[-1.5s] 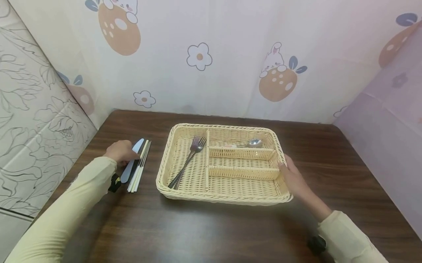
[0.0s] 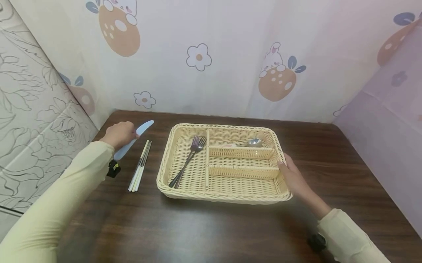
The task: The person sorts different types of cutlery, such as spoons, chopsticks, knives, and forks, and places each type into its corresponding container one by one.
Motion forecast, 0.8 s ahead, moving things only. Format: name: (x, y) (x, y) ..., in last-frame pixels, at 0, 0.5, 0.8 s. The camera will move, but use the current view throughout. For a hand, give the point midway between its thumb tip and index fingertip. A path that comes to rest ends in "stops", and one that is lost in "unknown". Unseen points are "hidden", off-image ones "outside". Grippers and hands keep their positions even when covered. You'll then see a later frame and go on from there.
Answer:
light blue plastic knife: (134, 140) (154, 130) (172, 128)
left hand: (142, 137) (161, 127) (180, 127)

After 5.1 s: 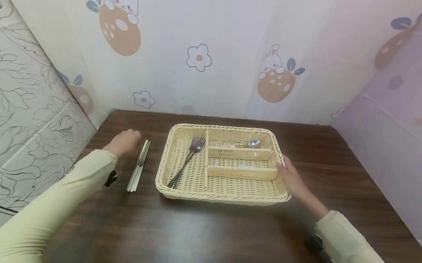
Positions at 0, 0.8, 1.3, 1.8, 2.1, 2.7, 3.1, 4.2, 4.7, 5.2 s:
metal chopstick with cream handle: (138, 164) (136, 164) (136, 164) (133, 159) (139, 151) (175, 148) (209, 155) (249, 180) (247, 184) (245, 185)
left hand: (142, 146) (141, 159) (141, 162) (139, 159) (142, 151) (177, 148) (210, 156) (259, 180) (262, 185) (261, 185)

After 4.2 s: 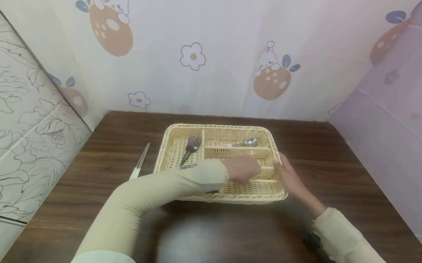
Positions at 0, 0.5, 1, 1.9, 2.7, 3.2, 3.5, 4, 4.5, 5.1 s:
metal chopstick with cream handle: (245, 179) (244, 183) (242, 184) (238, 185) stops
metal chopstick with white handle: (135, 168) (135, 168) (135, 168) (135, 168) (135, 169) (132, 166) (131, 162) (147, 145) (183, 145) (232, 161)
left hand: (256, 179) (259, 183) (258, 183) (144, 153) (138, 169) (138, 166) (136, 163) (148, 149) (187, 145) (240, 163)

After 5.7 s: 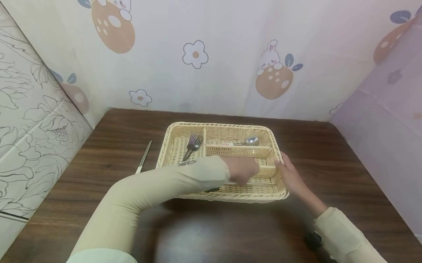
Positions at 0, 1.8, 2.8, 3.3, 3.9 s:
metal chopstick with white handle: (140, 166) (140, 166) (135, 163) (158, 144) (223, 164)

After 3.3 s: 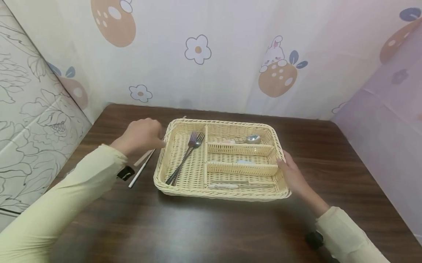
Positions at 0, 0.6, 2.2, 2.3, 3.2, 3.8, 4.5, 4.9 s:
metal chopstick with white handle: (160, 142) (227, 163) hidden hidden hidden hidden hidden hidden
metal chopstick with white handle: (145, 163) (145, 163) (145, 163) (145, 163) (145, 163) (145, 164) (137, 143) (159, 128)
left hand: (161, 143) (231, 163) unknown

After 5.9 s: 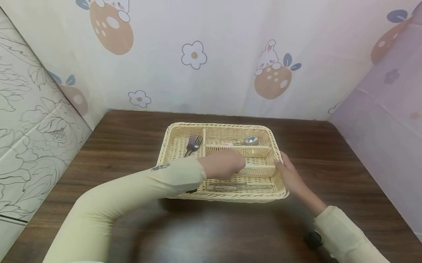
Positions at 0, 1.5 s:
left hand: (238, 172) (246, 175)

